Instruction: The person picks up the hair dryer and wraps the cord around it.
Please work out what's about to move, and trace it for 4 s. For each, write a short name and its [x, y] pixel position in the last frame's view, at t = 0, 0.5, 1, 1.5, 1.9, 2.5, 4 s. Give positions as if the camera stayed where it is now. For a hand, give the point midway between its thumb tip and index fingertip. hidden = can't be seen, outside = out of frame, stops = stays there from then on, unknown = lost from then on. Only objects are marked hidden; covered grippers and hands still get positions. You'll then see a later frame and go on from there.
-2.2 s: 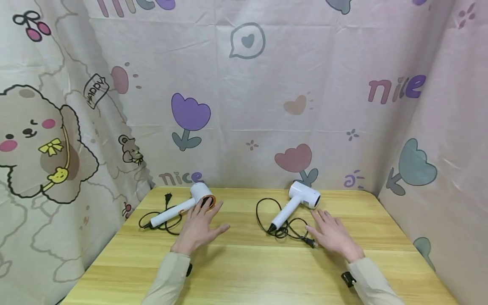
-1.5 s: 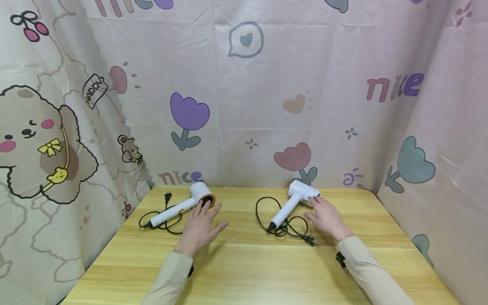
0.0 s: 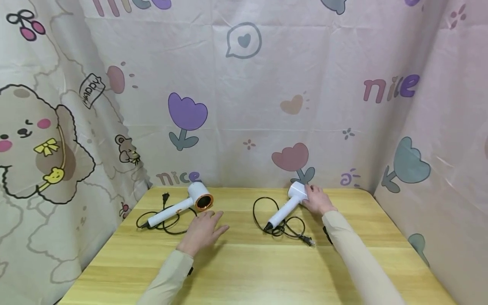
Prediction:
white hair dryer with black cord: [294, 202] [294, 208] [300, 209] [303, 197] [302, 190] [298, 195] [295, 188]
left hand: [220, 222] [222, 223] [227, 226] [242, 216] [254, 212] [260, 206] [250, 192]
right hand: [301, 194] [302, 205] [307, 209] [313, 198] [312, 192] [311, 190] [305, 187]

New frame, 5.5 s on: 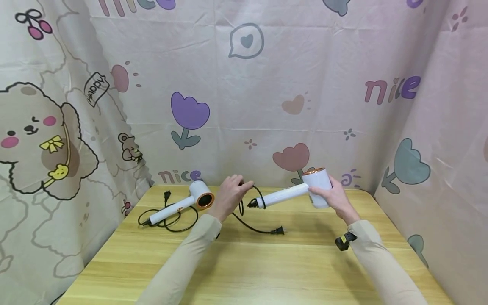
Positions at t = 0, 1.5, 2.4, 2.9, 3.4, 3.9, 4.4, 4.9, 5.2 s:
white hair dryer with black cord: [299, 191] [305, 184] [303, 183] [305, 182] [304, 191] [307, 194] [309, 194] [308, 188] [307, 183]
left hand: [247, 189] [255, 201] [254, 197] [252, 198] [248, 190] [251, 189] [252, 197] [258, 206] [261, 207]
right hand: [311, 184] [315, 186] [320, 178] [320, 177] [315, 182] [316, 189] [318, 194] [317, 191] [320, 182]

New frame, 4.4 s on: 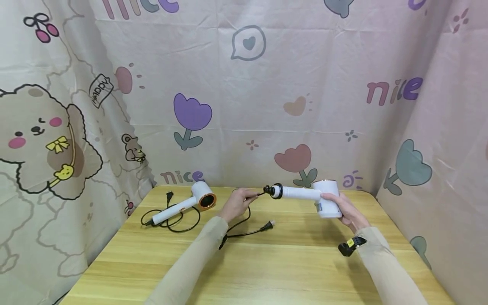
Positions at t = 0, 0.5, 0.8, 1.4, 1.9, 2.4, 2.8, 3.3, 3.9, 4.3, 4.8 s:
white hair dryer with black cord: [311, 195] [309, 189] [309, 184] [306, 192] [306, 198] [310, 200] [318, 196] [317, 191] [311, 188] [310, 187] [306, 192]
left hand: [254, 198] [260, 207] [263, 207] [256, 203] [254, 194] [258, 195] [259, 196] [259, 204] [265, 210] [263, 206] [259, 202]
right hand: [320, 194] [319, 192] [322, 182] [319, 183] [315, 186] [317, 190] [327, 192] [327, 190] [322, 188] [324, 185] [319, 185]

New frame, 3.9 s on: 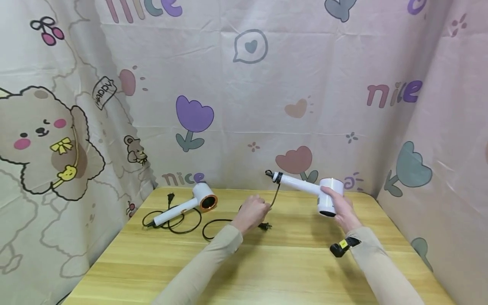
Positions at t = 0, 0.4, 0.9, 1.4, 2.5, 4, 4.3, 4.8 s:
white hair dryer with black cord: [312, 189] [311, 188] [308, 194] [306, 198] [312, 194] [307, 194] [306, 198] [311, 203]
left hand: [266, 212] [264, 208] [261, 203] [256, 192] [256, 202] [261, 193] [259, 188] [255, 187]

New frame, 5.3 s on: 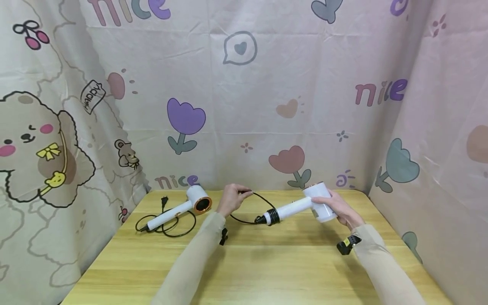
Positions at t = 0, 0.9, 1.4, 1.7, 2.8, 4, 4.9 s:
white hair dryer with black cord: [304, 203] [304, 186] [304, 187] [302, 188] [300, 200] [306, 188] [304, 187]
left hand: [248, 194] [258, 203] [263, 207] [262, 209] [255, 194] [255, 206] [264, 208]
right hand: [311, 197] [312, 188] [318, 185] [317, 183] [307, 192] [314, 188] [319, 183]

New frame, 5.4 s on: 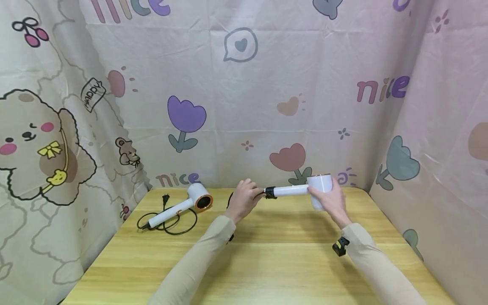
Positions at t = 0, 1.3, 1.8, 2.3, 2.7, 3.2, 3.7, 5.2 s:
white hair dryer with black cord: [302, 190] [302, 202] [309, 204] [311, 196] [307, 186] [305, 185] [306, 188] [295, 197]
left hand: [261, 196] [253, 185] [252, 184] [252, 197] [259, 203] [267, 207] [266, 200] [270, 199]
right hand: [314, 183] [309, 194] [317, 197] [319, 193] [316, 188] [318, 186] [319, 184] [306, 190]

